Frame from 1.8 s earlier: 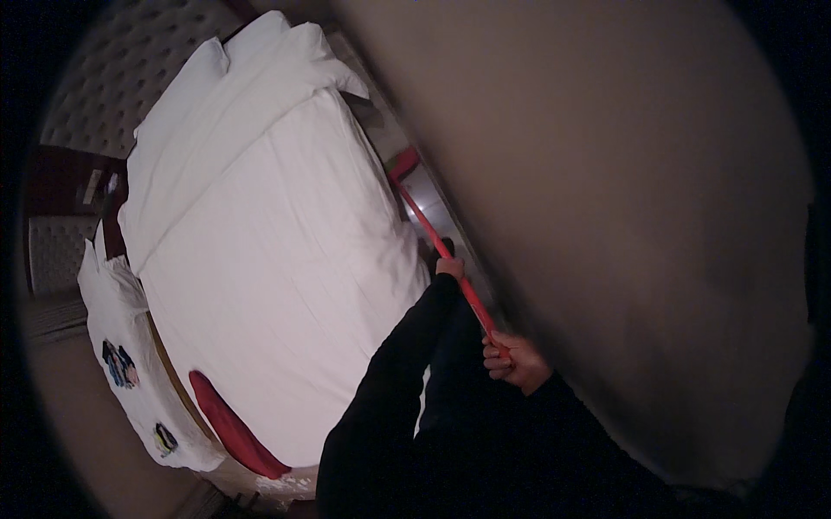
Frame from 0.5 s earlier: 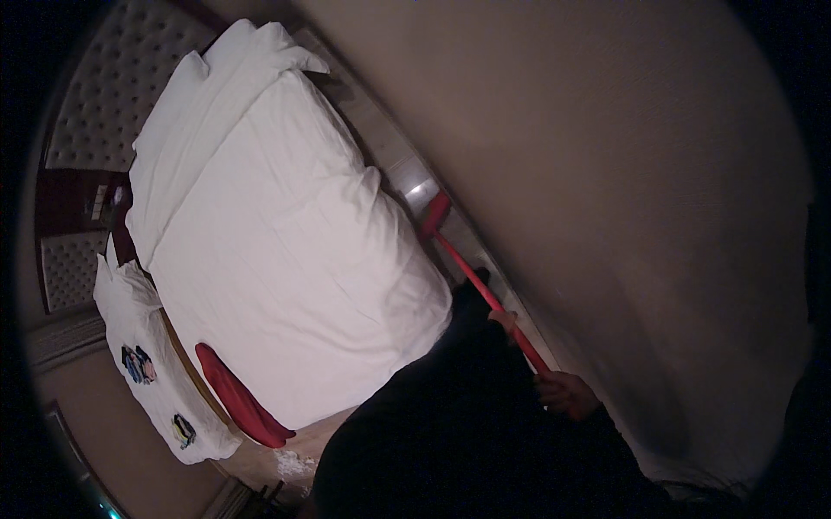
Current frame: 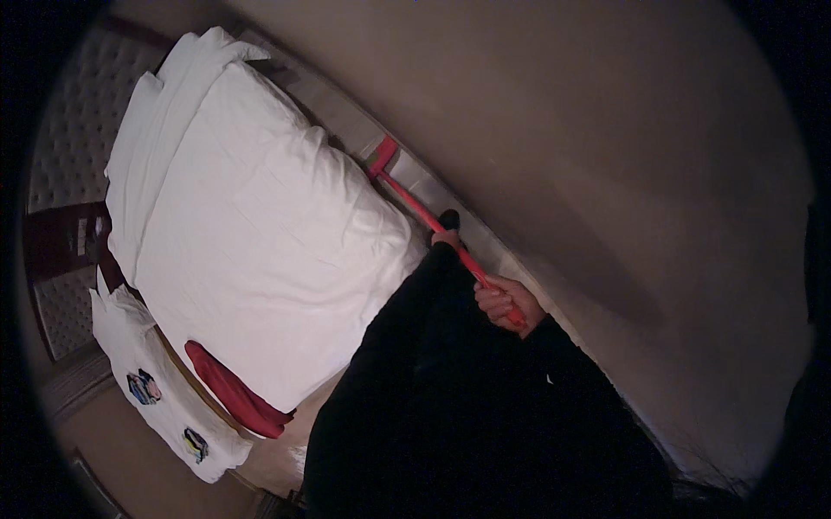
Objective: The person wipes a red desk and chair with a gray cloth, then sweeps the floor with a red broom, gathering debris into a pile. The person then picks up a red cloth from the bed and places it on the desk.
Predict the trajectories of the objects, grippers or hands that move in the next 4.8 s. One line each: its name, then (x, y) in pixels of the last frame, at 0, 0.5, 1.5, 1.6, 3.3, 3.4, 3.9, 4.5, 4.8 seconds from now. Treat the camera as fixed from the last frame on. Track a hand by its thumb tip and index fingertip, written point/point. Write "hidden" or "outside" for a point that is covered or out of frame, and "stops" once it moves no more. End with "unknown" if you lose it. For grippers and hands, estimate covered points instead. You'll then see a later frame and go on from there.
red broom: (423, 214) (457, 280) (461, 335) (459, 335) (480, 443) (500, 447) (571, 449) (567, 433) (572, 430)
left hand: (458, 241)/(453, 241) (476, 307)/(469, 305) (458, 357)/(453, 360) (455, 354)/(450, 358) (435, 442)/(429, 439) (456, 447)/(450, 444) (541, 445)/(534, 442) (523, 431)/(520, 427) (533, 424)/(528, 419)
right hand: (485, 275)/(478, 285) (513, 368)/(506, 375) (471, 428)/(463, 431) (470, 430)/(464, 433) (421, 494)/(418, 496) (438, 492)/(437, 493) (541, 463)/(541, 466) (527, 468)/(527, 471) (536, 455)/(537, 458)

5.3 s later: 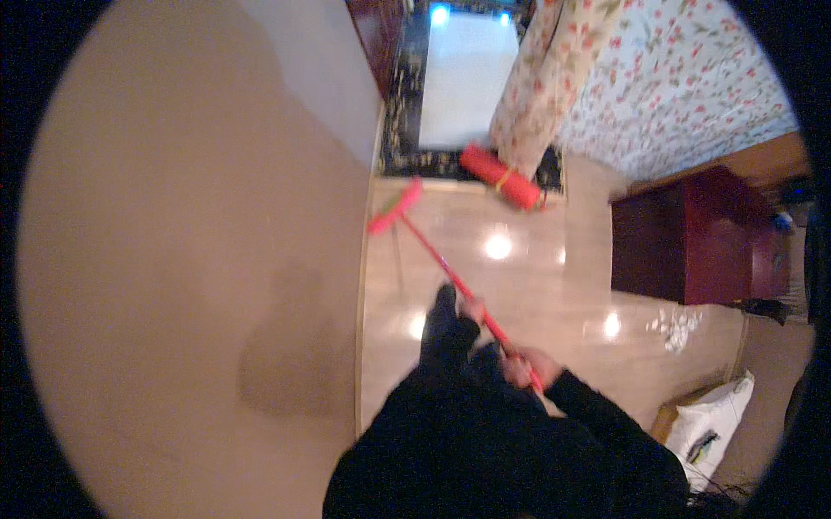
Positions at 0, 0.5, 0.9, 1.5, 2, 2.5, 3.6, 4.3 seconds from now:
red broom: (441, 263) (493, 337) (478, 308) (463, 359) (534, 370) (552, 347) (497, 407) (521, 401)
left hand: (481, 296)/(482, 304) (520, 366)/(519, 373) (499, 325)/(496, 334) (492, 391)/(491, 393) (549, 403)/(547, 408) (546, 366)/(541, 372) (516, 416)/(515, 422) (530, 411)/(529, 418)
right hand: (505, 347)/(510, 356) (548, 414)/(549, 426) (526, 387)/(525, 397) (523, 445)/(521, 454) (584, 453)/(583, 460) (587, 421)/(585, 427) (560, 467)/(559, 471) (574, 471)/(577, 473)

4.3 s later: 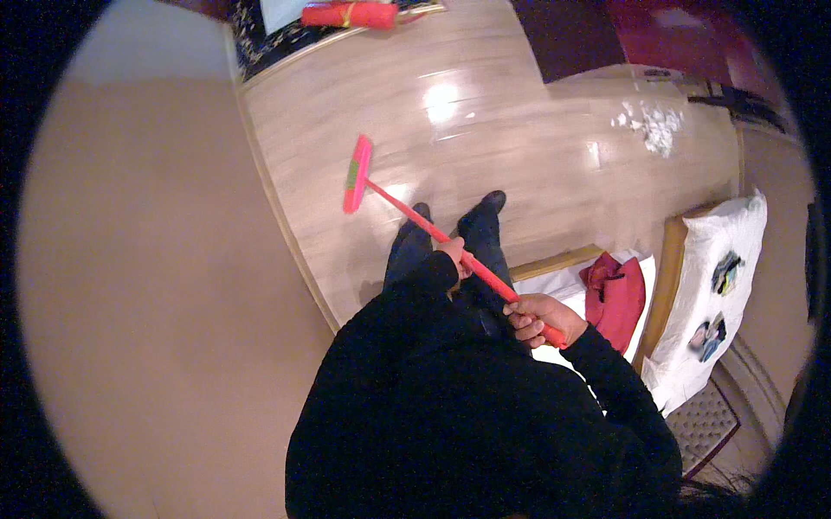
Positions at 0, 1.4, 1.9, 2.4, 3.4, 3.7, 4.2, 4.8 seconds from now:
red broom: (422, 223) (560, 22) (565, 48) (562, 36) (593, 122) (558, 99) (622, 182) (618, 171)
left hand: (464, 238)/(466, 247) (561, 67)/(559, 78) (570, 99)/(569, 108) (560, 87)/(557, 97) (601, 194)/(598, 198) (555, 168)/(548, 163) (600, 230)/(597, 234) (589, 186)/(592, 192)
right hand: (515, 308)/(524, 313) (633, 100)/(632, 103) (639, 120)/(639, 117) (629, 105)/(631, 101) (669, 232)/(667, 237) (637, 187)/(642, 198) (679, 276)/(679, 284) (683, 214)/(685, 220)

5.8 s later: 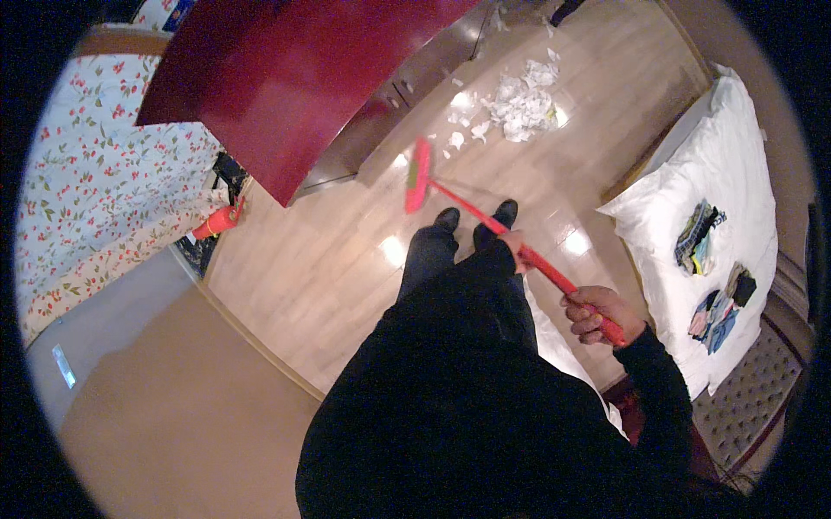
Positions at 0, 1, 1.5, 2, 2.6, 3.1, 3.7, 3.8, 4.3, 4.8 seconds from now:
red broom: (483, 218) (555, 167) (568, 141) (596, 126) (650, 105) (671, 118) (660, 104) (656, 95) (668, 90) (643, 53)
left hand: (523, 237)/(521, 239) (560, 195)/(562, 201) (565, 167)/(571, 177) (591, 156)/(594, 165) (639, 125)/(645, 132) (693, 155)/(694, 160) (671, 143)/(673, 148) (663, 131)/(666, 136) (664, 122)/(668, 127) (641, 82)/(647, 91)
right hand: (573, 296)/(569, 306) (639, 258)/(642, 269) (657, 193)/(660, 200) (689, 169)/(692, 178) (728, 132)/(729, 137) (760, 177)/(757, 181) (737, 165)/(736, 167) (729, 154)/(728, 157) (728, 147)/(733, 154) (690, 101)/(695, 109)

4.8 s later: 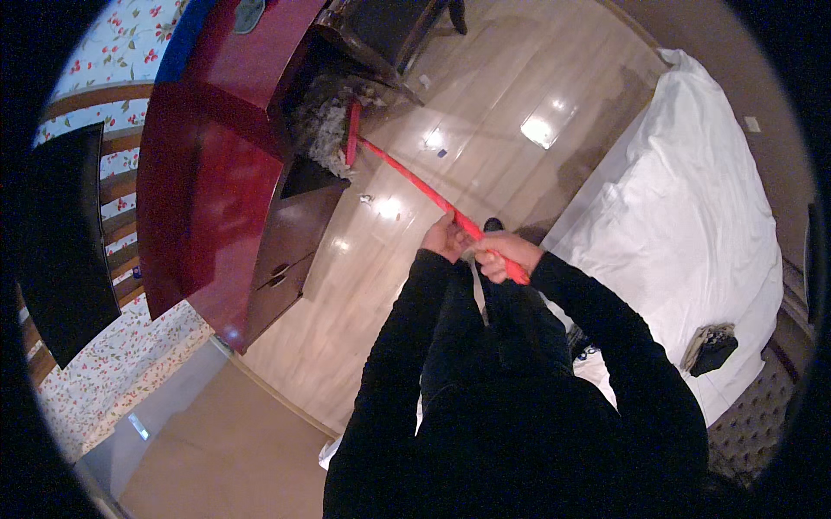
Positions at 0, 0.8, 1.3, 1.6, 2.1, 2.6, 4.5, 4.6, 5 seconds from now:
red broom: (423, 188) (512, 210) (503, 132) (513, 184) (511, 213) (456, 213) (470, 241) (473, 242) (418, 194)
left hand: (450, 211)/(463, 216) (561, 267)/(562, 271) (551, 204)/(552, 211) (559, 243)/(558, 245) (586, 283)/(589, 289) (518, 243)/(519, 247) (536, 278)/(541, 284) (539, 281)/(544, 287) (463, 222)/(470, 228)
right hand: (479, 250)/(492, 256) (596, 374)/(604, 363) (549, 232)/(554, 221) (566, 301)/(570, 294) (611, 367)/(618, 353) (564, 312)/(571, 297) (582, 349)/(590, 337) (584, 352)/(592, 339) (505, 284)/(509, 275)

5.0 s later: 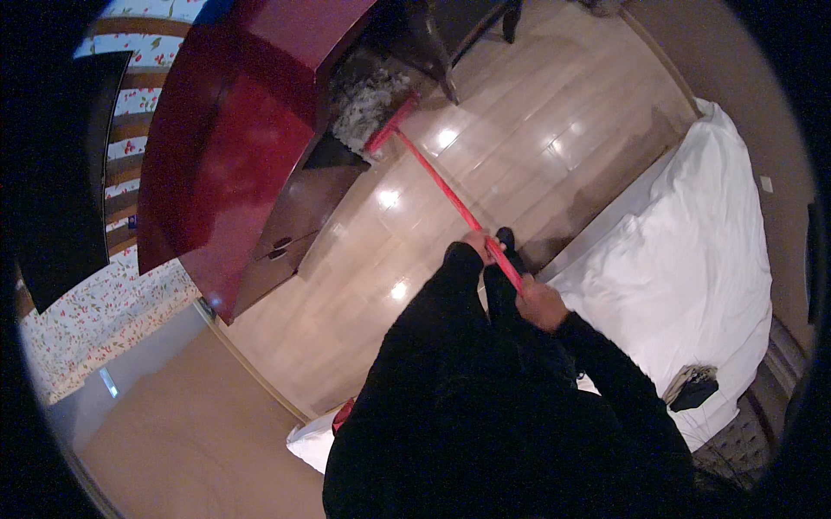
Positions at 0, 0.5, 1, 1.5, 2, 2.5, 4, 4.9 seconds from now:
red broom: (447, 191) (444, 191) (444, 213) (441, 206) (486, 260) (468, 264) (424, 221) (453, 216)
left hand: (484, 226)/(489, 233) (489, 230)/(497, 239) (488, 257)/(492, 263) (485, 251)/(485, 254) (512, 309)/(512, 315) (488, 307)/(485, 312) (452, 252)/(454, 258) (479, 235)/(484, 244)
right hand: (521, 294)/(526, 286) (534, 306)/(542, 300) (527, 321)/(533, 317) (523, 334)/(532, 326) (526, 414)/(539, 411) (484, 416)/(483, 413) (469, 346)/(482, 337) (484, 314)/(496, 321)

